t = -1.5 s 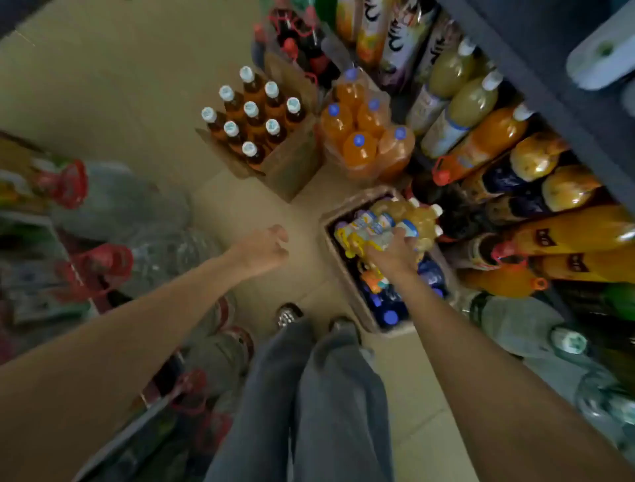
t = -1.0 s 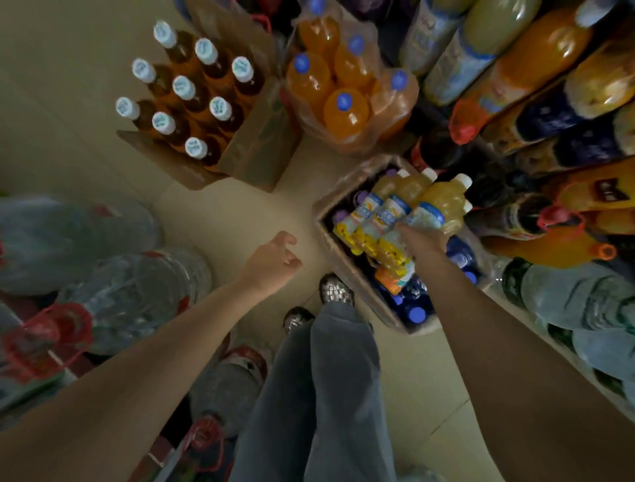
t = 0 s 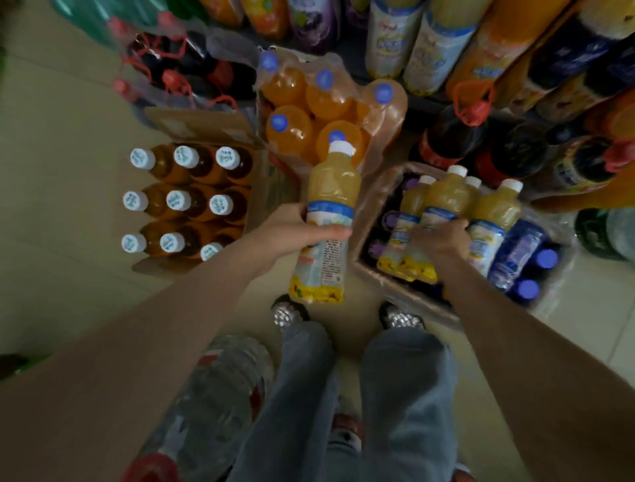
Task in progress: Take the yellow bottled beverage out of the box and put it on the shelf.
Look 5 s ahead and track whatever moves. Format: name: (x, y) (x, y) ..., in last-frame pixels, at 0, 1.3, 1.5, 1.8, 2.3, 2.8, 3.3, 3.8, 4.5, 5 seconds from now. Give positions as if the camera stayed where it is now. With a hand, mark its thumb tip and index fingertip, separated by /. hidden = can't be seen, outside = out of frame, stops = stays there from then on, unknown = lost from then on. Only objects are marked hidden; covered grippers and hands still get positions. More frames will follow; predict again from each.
yellow drink bottle with white cap: (490, 231) (490, 231) (490, 231) (490, 231) (490, 231) (490, 231) (490, 231) (501, 235) (382, 216) (334, 201)

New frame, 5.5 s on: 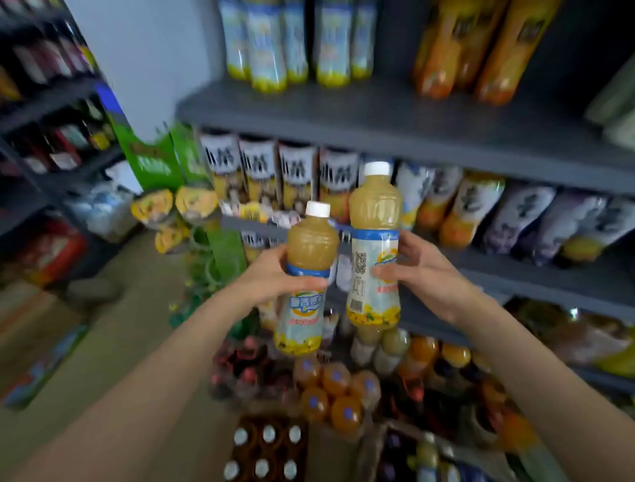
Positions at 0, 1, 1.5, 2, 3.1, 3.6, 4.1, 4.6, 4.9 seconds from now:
yellow drink bottle with white cap: (308, 280) (266, 4) (286, 26) (293, 66) (293, 66) (293, 66) (293, 66) (280, 11) (281, 15)
yellow drink bottle with white cap: (375, 248) (329, 38) (328, 32) (330, 27) stops
yellow drink bottle with white cap: (426, 468) (426, 468) (426, 468) (426, 468) (428, 467) (401, 429) (300, 171) (208, 17) (224, 16)
left hand: (329, 285)/(321, 261) (291, 38)/(270, 8) (292, 91)/(275, 72) (334, 205)/(330, 189) (398, 478)/(389, 466) (404, 418)/(394, 417) (316, 182)/(294, 153) (232, 37)/(200, 10) (240, 40)/(213, 17)
right hand: (371, 278)/(370, 242) (315, 64)/(346, 38) (323, 82)/(337, 52) (406, 176)/(417, 149) outside/(436, 465) (395, 450)/(407, 414) (352, 202)/(358, 168) (272, 65)/(298, 27) (277, 60)/(302, 30)

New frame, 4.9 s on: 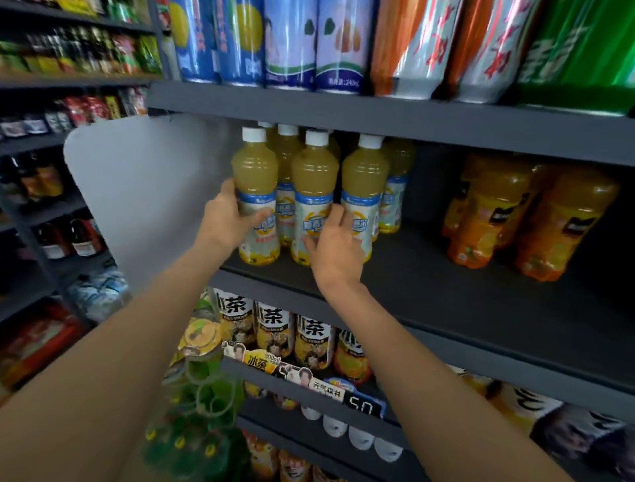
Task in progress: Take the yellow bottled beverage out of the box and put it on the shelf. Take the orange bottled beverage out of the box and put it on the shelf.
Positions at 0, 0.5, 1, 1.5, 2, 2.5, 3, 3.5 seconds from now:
yellow drink bottle with white cap: (314, 199) (321, 231) hidden hidden hidden hidden hidden hidden
yellow drink bottle with white cap: (256, 197) (266, 230) hidden hidden hidden hidden hidden hidden
left hand: (269, 212)/(245, 188) (291, 315)/(288, 289) outside outside outside outside unknown
right hand: (305, 232)/(333, 205) (378, 320)/(386, 285) outside outside outside outside unknown

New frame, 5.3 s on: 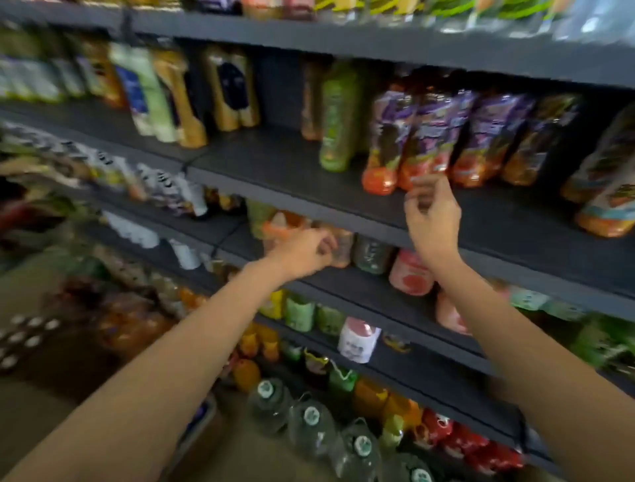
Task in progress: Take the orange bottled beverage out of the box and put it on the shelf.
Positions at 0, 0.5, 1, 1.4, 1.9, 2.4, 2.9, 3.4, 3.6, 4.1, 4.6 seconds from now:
orange-labelled iced tea bottle: (153, 399) (153, 399) (153, 399) (151, 399) (96, 385) (66, 424) (51, 396) outside outside (155, 227) (551, 210)
orange-labelled iced tea bottle: (137, 418) (137, 418) (137, 418) (137, 418) (136, 417) (136, 416) (105, 387) (40, 294) (38, 263) (274, 232) outside
left hand: (330, 255)/(334, 249) outside (34, 425)/(42, 422) (91, 426)/(97, 419) (106, 402)/(107, 382) (77, 425)/(72, 419) (68, 395)/(61, 389) (10, 320)/(6, 307) outside/(4, 263) (211, 264)/(225, 203) (528, 249)/(518, 170)
right hand: (414, 202)/(416, 186) (103, 356)/(107, 340) (126, 381)/(134, 374) (147, 399)/(148, 396) (95, 383)/(91, 382) (134, 419)/(134, 412) (103, 381)/(105, 375) (40, 285)/(48, 271) (27, 226)/(38, 211) (284, 123)/(332, 109) outside

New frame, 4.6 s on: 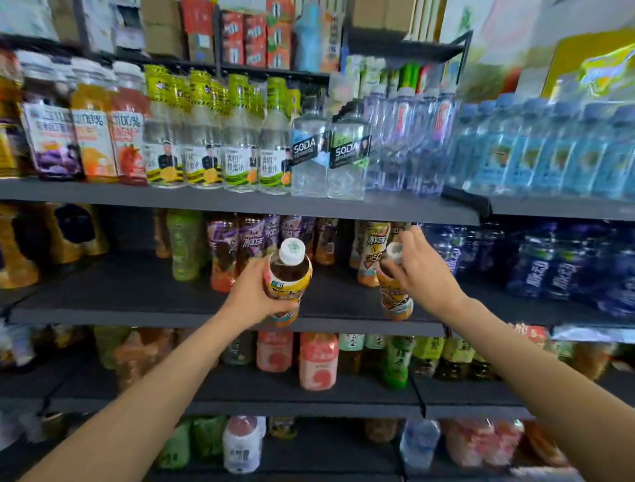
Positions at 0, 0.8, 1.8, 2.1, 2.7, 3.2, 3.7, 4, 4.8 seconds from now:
orange-labelled iced tea bottle: (287, 283) (331, 264) (348, 264) (365, 263) (372, 263) stops
orange-labelled iced tea bottle: (395, 283) (392, 261) (393, 255) (396, 254) hidden hidden hidden hidden hidden
left hand: (298, 306)/(282, 263) (343, 280)/(335, 251) (354, 292)/(336, 268) (372, 288)/(351, 267) (280, 342)/(274, 327) outside outside outside outside
right hand: (385, 257)/(399, 243) (388, 237)/(405, 241) (380, 271)/(401, 265) (387, 273)/(406, 264) (306, 303)/(303, 283) outside outside outside outside

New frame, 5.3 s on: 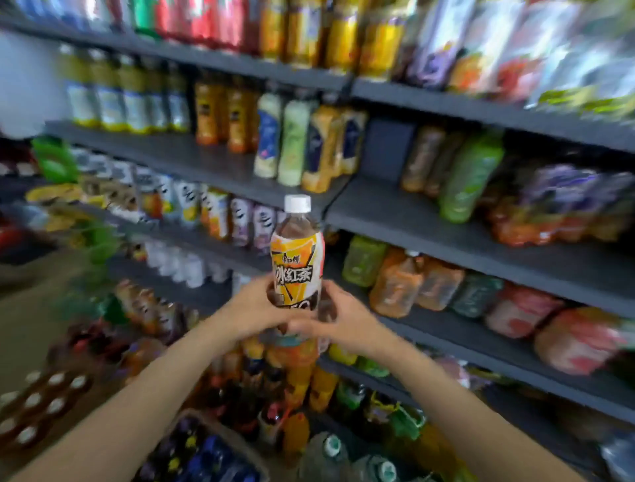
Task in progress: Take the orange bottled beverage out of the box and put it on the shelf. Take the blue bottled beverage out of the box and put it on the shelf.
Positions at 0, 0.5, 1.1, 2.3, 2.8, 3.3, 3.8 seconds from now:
orange-labelled iced tea bottle: (297, 278) outside outside hidden hidden hidden hidden
left hand: (311, 323)/(304, 295) outside outside outside outside outside outside
right hand: (285, 324)/(295, 291) outside outside (388, 403)/(386, 397) (263, 472)/(261, 468) outside outside

